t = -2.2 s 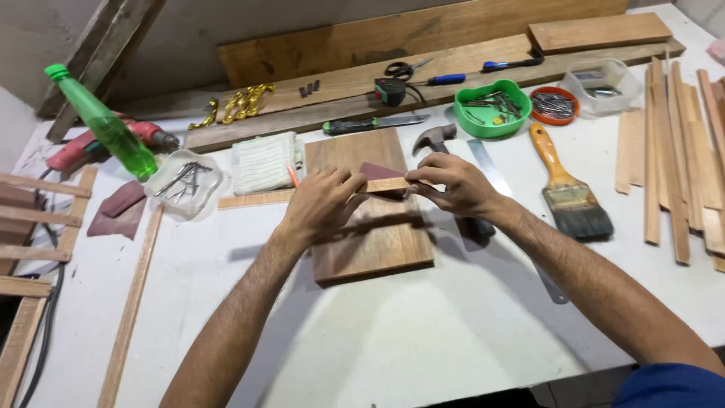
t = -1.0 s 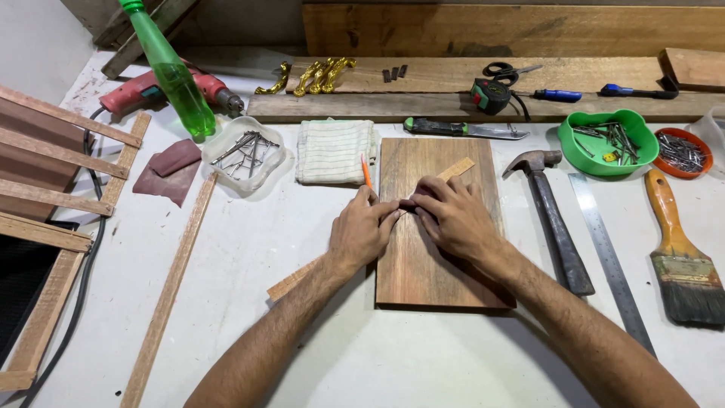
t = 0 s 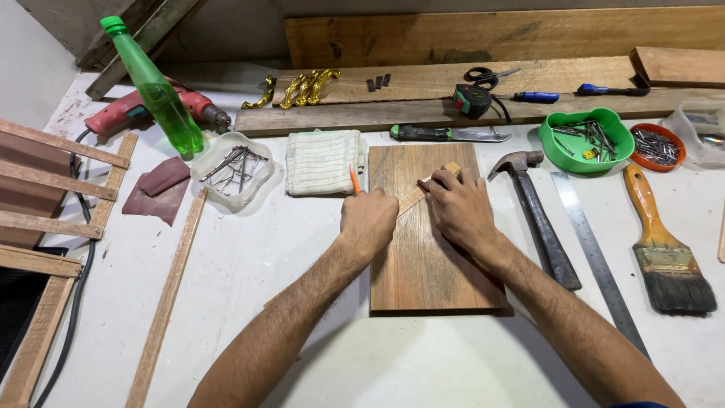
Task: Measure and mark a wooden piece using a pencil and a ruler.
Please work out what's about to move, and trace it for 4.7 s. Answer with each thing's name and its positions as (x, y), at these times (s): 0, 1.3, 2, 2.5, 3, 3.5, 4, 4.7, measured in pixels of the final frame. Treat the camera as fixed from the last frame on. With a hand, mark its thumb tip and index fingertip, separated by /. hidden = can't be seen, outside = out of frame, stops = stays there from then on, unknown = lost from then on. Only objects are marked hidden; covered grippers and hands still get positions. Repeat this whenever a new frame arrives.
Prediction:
thin wooden strip: (367, 232) (368, 235) (372, 210) (373, 213) (372, 218) (380, 223) (358, 237) (355, 244)
folded maroon sandpaper: (436, 181) (441, 186) (474, 159) (425, 217) (390, 212) (449, 236) (432, 219) (458, 190)
left hand: (380, 223)/(380, 216) (388, 226)/(387, 219) (377, 202)/(375, 179) (372, 211)/(363, 214) (372, 217)/(358, 221) (374, 223)/(360, 232) (397, 242)/(391, 230) (390, 233)/(381, 226)
right hand: (429, 197)/(429, 184) (432, 198)/(432, 187) (467, 166)/(463, 155) (423, 230)/(415, 216) (394, 231)/(379, 216) (457, 260)/(437, 247) (441, 241)/(419, 228) (452, 206)/(449, 190)

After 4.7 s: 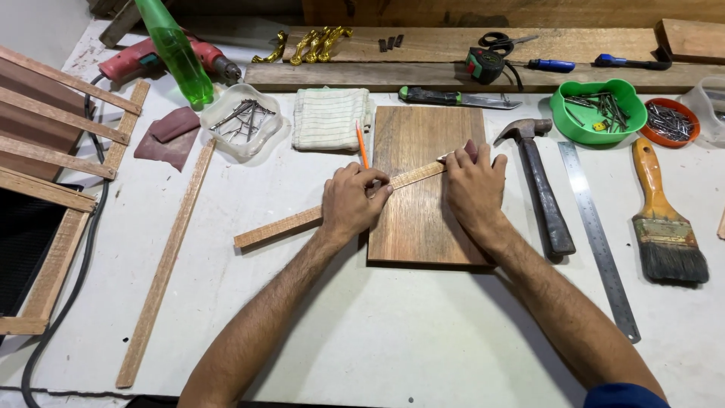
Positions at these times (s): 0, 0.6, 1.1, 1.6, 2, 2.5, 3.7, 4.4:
thin wooden strip: (357, 199) (358, 198) (357, 198) (354, 199) (355, 199) (354, 204) (396, 188) (394, 192)
folded maroon sandpaper: (462, 154) (467, 154) (466, 155) (469, 156) (469, 156) (455, 155) (417, 184) (408, 189)
left hand: (391, 190)/(384, 184) (390, 190)/(382, 185) (390, 191)/(383, 187) (388, 192)/(382, 187) (388, 193)/(382, 188) (389, 192)/(381, 187) (371, 169)/(366, 172) (372, 173)/(367, 176)
right hand: (456, 170)/(454, 154) (463, 171)/(457, 154) (459, 172)/(456, 157) (464, 175)/(459, 160) (462, 172)/(459, 158) (453, 164)/(450, 156) (416, 204)/(407, 194) (411, 211)/(399, 194)

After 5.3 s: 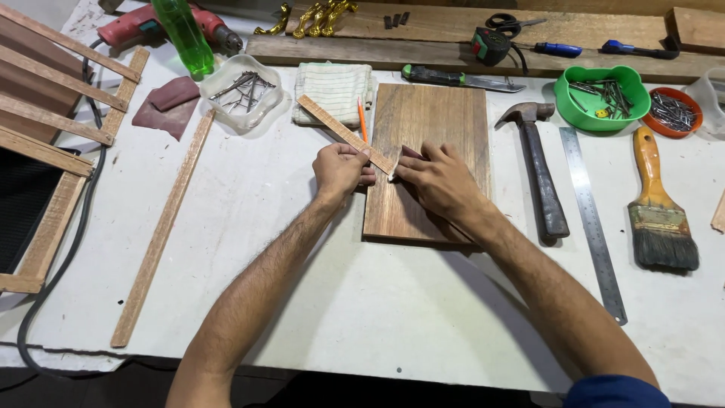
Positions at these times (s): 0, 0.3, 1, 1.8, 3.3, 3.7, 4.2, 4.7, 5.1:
thin wooden strip: (387, 170) (359, 163) (349, 159) (348, 174) (165, 224) (161, 221) (153, 219) (187, 225) (187, 225)
folded maroon sandpaper: (407, 162) (395, 151) (409, 153) (473, 152) (442, 136) stops
left hand: (365, 153)/(361, 154) (336, 157)/(335, 157) (326, 157)/(315, 154) (321, 175)/(306, 173) (185, 193)/(175, 181) (178, 201)/(169, 188) (187, 193)/(178, 176) (377, 181)/(376, 168) (569, 196)/(575, 184)
right hand: (407, 180)/(396, 167) (393, 174)/(388, 152) (412, 175)/(398, 164) (487, 175)/(466, 160) (200, 191)/(187, 175) (200, 177)/(192, 165) (214, 177)/(201, 161) (403, 167)/(400, 145) (603, 189)/(611, 166)

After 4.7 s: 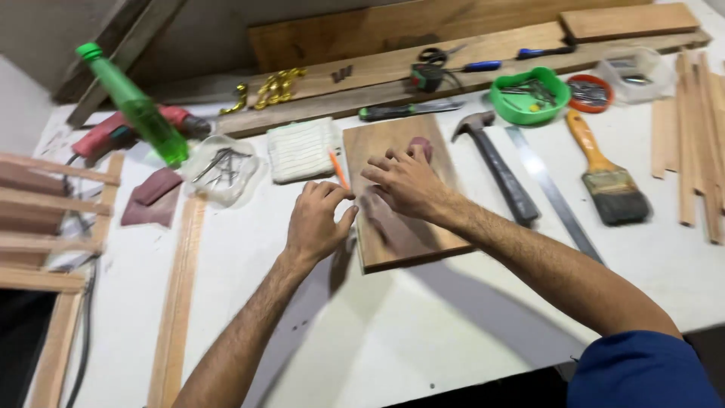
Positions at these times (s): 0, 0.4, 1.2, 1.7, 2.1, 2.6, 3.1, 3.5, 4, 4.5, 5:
folded maroon sandpaper: (418, 152) (418, 152) (418, 152) (418, 152) (418, 152) (418, 152) (418, 152) (418, 152) (418, 152) (394, 185) (369, 174)
thin wooden strip: hidden hidden outside outside outside outside outside (584, 100) (368, 171) (316, 217) (315, 216)
left hand: (354, 211)/(351, 200) (519, 181)/(521, 170) (681, 181)/(686, 167) (716, 176)/(718, 160) (703, 168)/(723, 156) outside/(723, 158) outside (626, 132)/(629, 115) (401, 168)/(393, 160) (340, 203)/(339, 189) (341, 200)/(346, 186)
right hand: (374, 193)/(366, 175) (544, 169)/(544, 149) (716, 158)/outside outside outside outside outside (627, 145)/(635, 132) (442, 173)/(444, 160) (408, 200)/(378, 179) (361, 187)/(358, 178)

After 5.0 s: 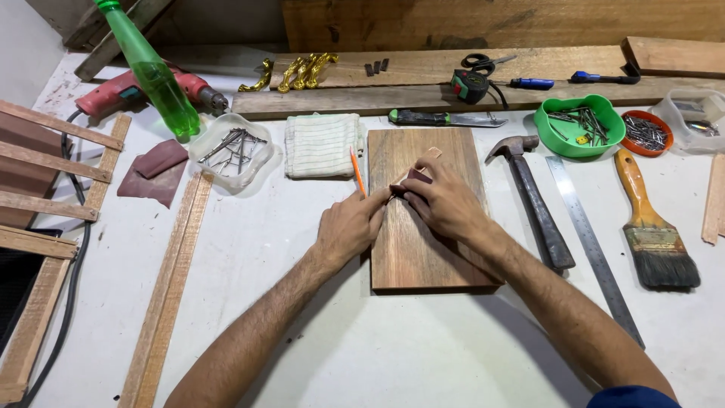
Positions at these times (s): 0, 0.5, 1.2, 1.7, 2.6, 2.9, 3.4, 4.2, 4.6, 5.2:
folded maroon sandpaper: (412, 181) (416, 171) (413, 172) (396, 180) (430, 153) (407, 184) (415, 177) (416, 167) (451, 149) (475, 211)
thin wooden strip: (351, 220) (354, 222) (355, 218) (354, 219) (358, 216) (354, 220) (352, 222) (355, 218) (368, 209) (415, 182)
left hand: (382, 209)/(389, 193) (385, 203)/(389, 195) (381, 207)/(388, 190) (383, 206)/(387, 192) (382, 205)/(388, 188) (383, 205)/(389, 188) (382, 206)/(388, 191) (383, 206)/(389, 190) (390, 207)/(386, 201) (438, 204)/(454, 202)
right hand: (407, 198)/(404, 187) (410, 179)/(413, 172) (411, 178)/(416, 172) (392, 185)/(394, 176) (418, 160)/(424, 156) (407, 189)/(411, 182) (412, 187)/(415, 181) (408, 172)/(414, 168) (446, 158)/(441, 149) (472, 228)/(467, 214)

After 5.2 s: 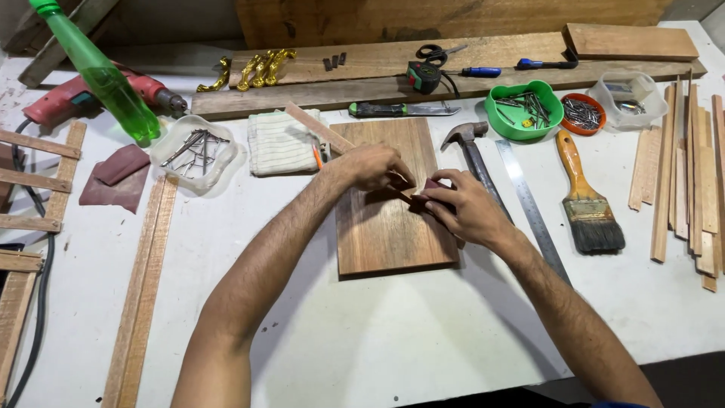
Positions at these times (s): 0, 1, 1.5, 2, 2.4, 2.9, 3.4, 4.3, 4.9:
folded maroon sandpaper: (433, 192) (419, 192) (400, 179) (388, 175) (424, 196) (412, 186) (433, 169) (409, 221) (400, 189)
thin wooden strip: (374, 169) (374, 167) (373, 170) (376, 172) (374, 167) (380, 171) (384, 184) (393, 231) (387, 215)
left hand: (397, 188)/(412, 185) (383, 174)/(380, 172) (380, 168)/(378, 171) (375, 171)/(379, 161) (388, 177)/(379, 171) (385, 178)/(382, 177) (420, 199)/(404, 165) (389, 260)/(380, 250) (375, 249)/(388, 173)
right hand: (427, 207)/(423, 195) (421, 206)/(412, 198) (402, 195)/(394, 185) (395, 188)/(385, 179) (425, 216)/(419, 205) (413, 202)/(409, 190) (434, 179)/(429, 167) (407, 229)/(402, 217) (398, 201)/(395, 195)

